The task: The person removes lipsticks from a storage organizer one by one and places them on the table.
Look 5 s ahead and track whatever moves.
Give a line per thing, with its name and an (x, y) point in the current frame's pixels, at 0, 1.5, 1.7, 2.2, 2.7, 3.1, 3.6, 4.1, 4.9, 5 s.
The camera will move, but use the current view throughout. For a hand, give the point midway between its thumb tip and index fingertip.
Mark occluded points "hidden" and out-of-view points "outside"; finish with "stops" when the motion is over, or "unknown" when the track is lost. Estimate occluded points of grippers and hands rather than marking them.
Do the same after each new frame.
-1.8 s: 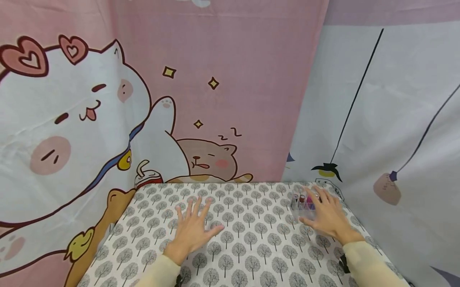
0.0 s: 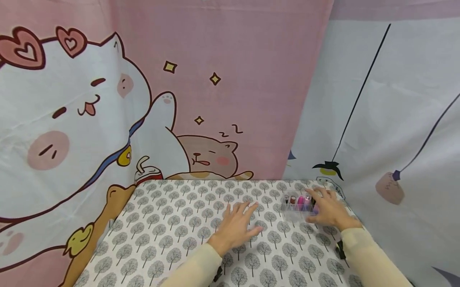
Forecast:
clear plastic lipstick organizer: (305, 204) (281, 213) (279, 214) (270, 216) (258, 217) (250, 218) (245, 221) (240, 222) stops
pink and blue gradient lipstick: hidden (294, 216) (292, 217) (283, 218) (271, 220) (263, 221) (256, 223) (252, 225) stops
rose-gold lipstick: hidden hidden hidden (291, 218) (280, 219) (271, 220) (265, 223) (261, 224) stops
left hand: (266, 215) (269, 223) (267, 224) (257, 226) (244, 227) (235, 230) (228, 233) (223, 234) stops
right hand: (311, 205) (292, 213) (291, 214) (289, 213) (283, 214) (275, 217) (268, 219) (263, 220) stops

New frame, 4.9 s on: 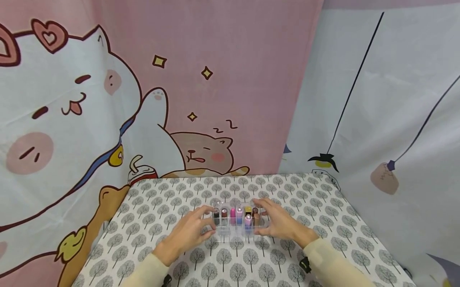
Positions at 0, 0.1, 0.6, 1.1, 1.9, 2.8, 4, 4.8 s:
pink and blue gradient lipstick: (248, 222) (248, 222) (248, 221) (248, 221) (248, 221) (249, 223) (248, 219) (239, 215)
left hand: (219, 232) (220, 232) (228, 222) (246, 219) (255, 219) (256, 220) (256, 214) (246, 209)

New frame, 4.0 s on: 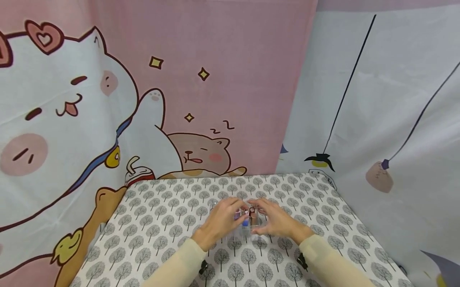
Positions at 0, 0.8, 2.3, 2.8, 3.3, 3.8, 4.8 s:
pink and blue gradient lipstick: (245, 219) (236, 215) (205, 203) (197, 204) (195, 212) stops
left hand: (253, 214) (244, 209) (210, 198) (202, 200) (201, 208) (201, 211) (203, 212)

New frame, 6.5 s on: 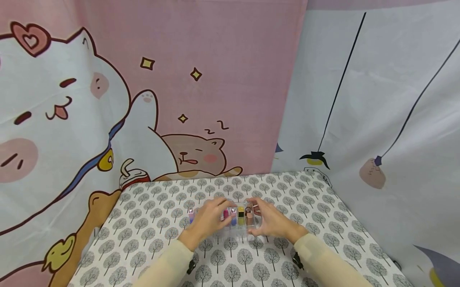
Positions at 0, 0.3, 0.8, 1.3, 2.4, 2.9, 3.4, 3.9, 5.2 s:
rose-gold lipstick: (249, 220) (249, 220) (249, 220) (249, 220) (250, 219) (249, 219) (248, 216) (245, 215) (221, 210)
left hand: (241, 212) (248, 214) (254, 216) (255, 219) (256, 219) (254, 217) (253, 215) (251, 214) (226, 208)

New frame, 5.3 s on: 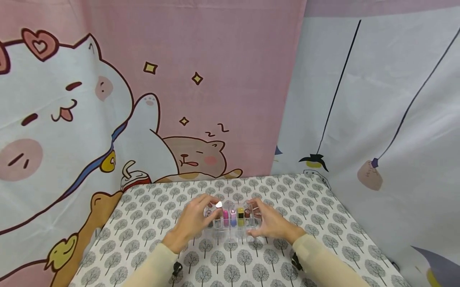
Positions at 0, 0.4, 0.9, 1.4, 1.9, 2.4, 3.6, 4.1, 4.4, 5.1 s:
rose-gold lipstick: (219, 210) (214, 207) (205, 202) (194, 199) (183, 198) (180, 205) (183, 219) stops
left hand: (224, 208) (218, 205) (209, 202) (197, 199) (186, 197) (183, 205) (188, 218) (187, 218) (187, 213) (198, 207)

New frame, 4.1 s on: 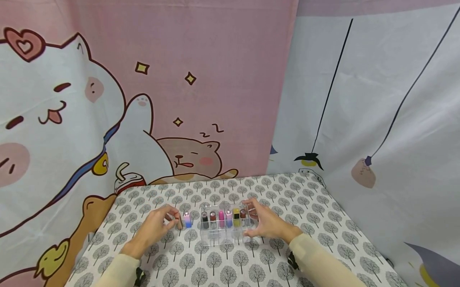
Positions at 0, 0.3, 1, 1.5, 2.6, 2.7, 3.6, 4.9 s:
left hand: (183, 220) (182, 215) (194, 209) (210, 207) (242, 210) (243, 210) (248, 213) (251, 215)

